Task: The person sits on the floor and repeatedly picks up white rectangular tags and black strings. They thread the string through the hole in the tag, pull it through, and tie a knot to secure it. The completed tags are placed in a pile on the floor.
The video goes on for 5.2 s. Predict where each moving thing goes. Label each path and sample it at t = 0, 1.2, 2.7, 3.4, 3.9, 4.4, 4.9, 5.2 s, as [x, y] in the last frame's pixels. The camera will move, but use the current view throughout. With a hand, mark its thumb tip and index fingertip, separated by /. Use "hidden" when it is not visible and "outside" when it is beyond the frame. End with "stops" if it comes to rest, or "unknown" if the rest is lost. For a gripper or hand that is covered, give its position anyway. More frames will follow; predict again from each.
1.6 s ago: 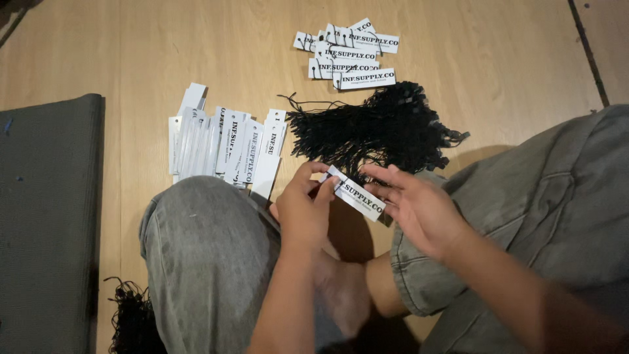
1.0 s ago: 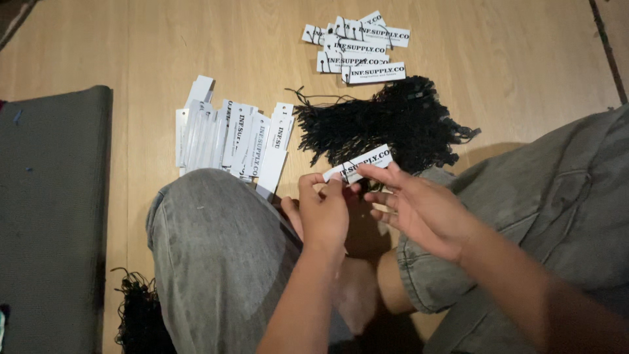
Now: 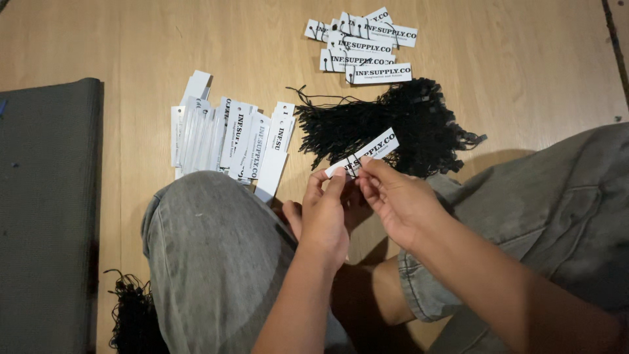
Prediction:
white printed tag: [363, 154] [368, 84] [371, 60] stops
white printed tag: [270, 175] [270, 175] hidden hidden hidden [293, 172] [322, 182] [321, 189]
black string: [353, 164] [355, 91] [356, 64] stops
black string: hidden hidden [340, 175] [339, 185] [360, 205] [353, 202] [352, 197] [352, 194]
left hand: [336, 175]/[330, 177] [332, 127]/[333, 133] [279, 158]/[258, 145] [279, 159]/[262, 148] [284, 188]/[287, 179] [286, 156]/[288, 157] [321, 163]/[318, 163] [320, 158]/[314, 154]
right hand: [358, 162]/[363, 170] [367, 91]/[371, 92] [342, 195]/[335, 186] [343, 191]/[342, 184] [356, 216]/[353, 199] [362, 204]/[361, 198] [357, 202]/[347, 188] [361, 198]/[358, 194]

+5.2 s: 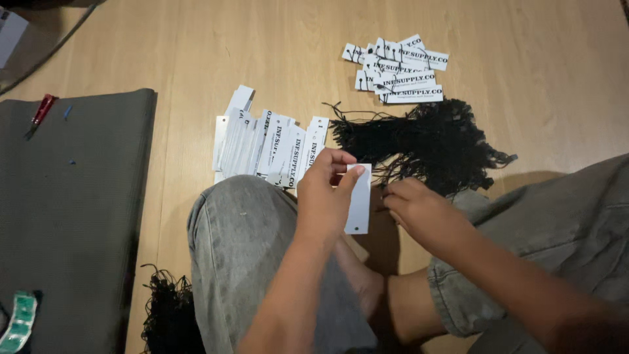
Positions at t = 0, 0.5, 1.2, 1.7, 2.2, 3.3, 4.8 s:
white printed tag: [358, 199] [391, 227] [365, 175] [417, 203] [387, 180] [393, 201] [386, 223]
black string: [382, 207] [395, 196] [416, 176] [415, 182] [418, 176] [402, 187] [372, 189]
left hand: [359, 169]/[353, 165] [394, 189]/[384, 186] [337, 177]/[336, 176] [386, 201]/[372, 200] [367, 189]/[369, 182] [389, 190]/[386, 187] [392, 193]/[388, 182]
right hand: [391, 211]/[388, 207] [399, 206]/[398, 199] [425, 183]/[421, 179] [418, 176]/[415, 166] [429, 164]/[426, 165] [415, 178]/[406, 171] [400, 194]/[395, 188]

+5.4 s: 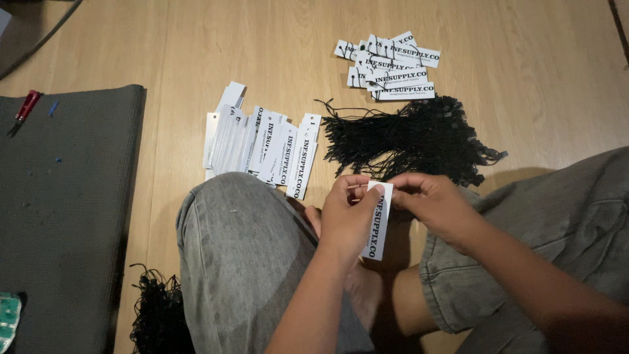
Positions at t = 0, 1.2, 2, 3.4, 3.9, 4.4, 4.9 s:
white printed tag: [377, 220] [384, 206] [381, 214] [379, 212] [423, 197] [410, 198] [410, 216]
black string: [361, 186] [383, 196] [384, 186] [365, 178] [404, 172] [401, 177] [394, 200]
left hand: [380, 189]/[374, 183] [385, 189]/[384, 184] [379, 183]/[382, 183] [346, 177]/[351, 176] [356, 181]/[367, 181] [388, 186]/[393, 182] [384, 184]/[389, 188]
right hand: [390, 195]/[382, 187] [388, 196]/[383, 189] [388, 195]/[382, 180] [396, 185]/[392, 195] [422, 159]/[414, 172] [417, 159]/[413, 173] [401, 183]/[407, 164]

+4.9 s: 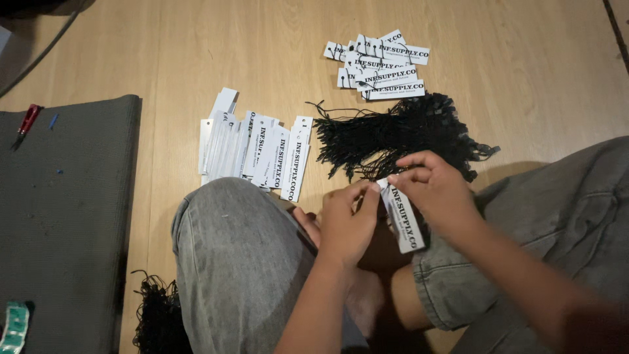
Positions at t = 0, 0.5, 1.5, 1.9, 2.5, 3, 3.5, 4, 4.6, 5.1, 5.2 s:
white printed tag: [401, 215] [406, 212] [417, 184] [409, 210] [388, 186] [384, 176] [376, 193] [378, 204] [393, 214] [392, 216] [388, 211]
black string: [385, 200] [384, 195] [382, 183] [384, 197] [379, 186] [380, 179] [367, 189] [369, 197] [382, 205] stops
left hand: [374, 184]/[379, 187] [382, 191]/[380, 186] [375, 182]/[376, 183] [381, 197]/[379, 195] [361, 190]/[358, 194] [356, 184]/[355, 182] [349, 182]/[352, 185] [354, 184]/[348, 183] [385, 214]/[366, 207] [374, 210]/[376, 208] [375, 209]/[374, 208]
right hand: [391, 182]/[397, 164] [399, 175]/[392, 170] [414, 179]/[404, 176] [397, 179]/[404, 194] [397, 184]/[401, 184] [385, 203]/[379, 213] [385, 211]/[381, 218] [392, 190]/[387, 199] stops

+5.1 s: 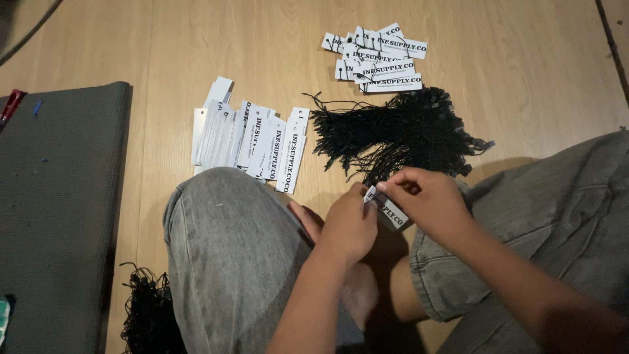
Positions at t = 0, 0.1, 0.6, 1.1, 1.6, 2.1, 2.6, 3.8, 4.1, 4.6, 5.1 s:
white printed tag: [387, 208] [384, 203] [362, 178] [375, 173] [373, 174] [377, 179] [383, 174] [384, 69] stops
white printed tag: [292, 156] [292, 156] [292, 156] [292, 156] [292, 156] [292, 156] [292, 156] [292, 156] [292, 156] [292, 144] [289, 153]
black string: [377, 198] [375, 194] [359, 177] [367, 175] [363, 174] [370, 178] [375, 175] [380, 68] stops
black string: hidden hidden hidden hidden hidden hidden hidden hidden hidden [361, 207] [375, 199]
left hand: [370, 202]/[371, 201] [370, 201]/[369, 200] [361, 184]/[348, 181] [372, 177]/[366, 184] [366, 172]/[355, 169] [374, 178]/[356, 169] [378, 171]/[361, 166] [357, 158]/[357, 162] [328, 145]/[327, 144] [298, 166]/[298, 166] [302, 174]/[288, 155]
right hand: [388, 187]/[384, 187] [386, 187]/[386, 188] [380, 186]/[373, 198] [381, 189]/[381, 195] [383, 187]/[382, 184] [386, 181]/[383, 178] [388, 181]/[396, 154] [398, 63]/[423, 44] [367, 177]/[364, 155] [365, 210]/[365, 211] [371, 208]/[370, 194]

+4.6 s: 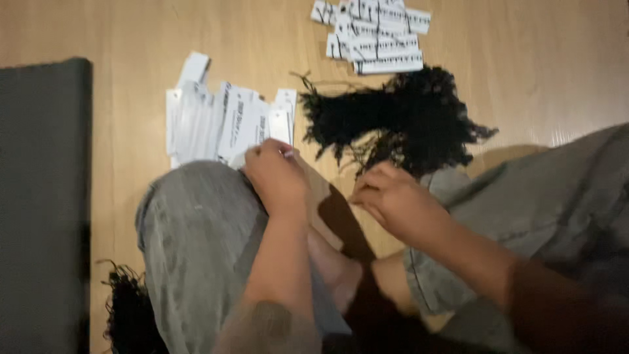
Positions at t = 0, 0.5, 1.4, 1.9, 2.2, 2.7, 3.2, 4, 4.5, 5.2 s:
white printed tag: [279, 130] [276, 142] [323, 156] [368, 197] [368, 224] [365, 226] [369, 230] [377, 222] [379, 225] [395, 221]
black string: [354, 201] [370, 194] [362, 196] [380, 173] [384, 176] [380, 184] [383, 180] [376, 181] [380, 182] [373, 183]
left hand: [286, 156]/[285, 156] [290, 165]/[274, 145] [325, 162]/[315, 129] [385, 182]/[381, 202] [377, 185]/[378, 187] [375, 179]/[358, 181] [382, 183]/[380, 175] [369, 180]/[369, 182] [380, 189]/[380, 185] [365, 192]/[364, 189]
right hand: [358, 204]/[359, 205] [365, 203]/[365, 188] [369, 195]/[366, 192] [385, 174]/[384, 172] [394, 166]/[383, 160] [382, 198]/[384, 153] [389, 189]/[388, 151] [382, 196]/[381, 166] stops

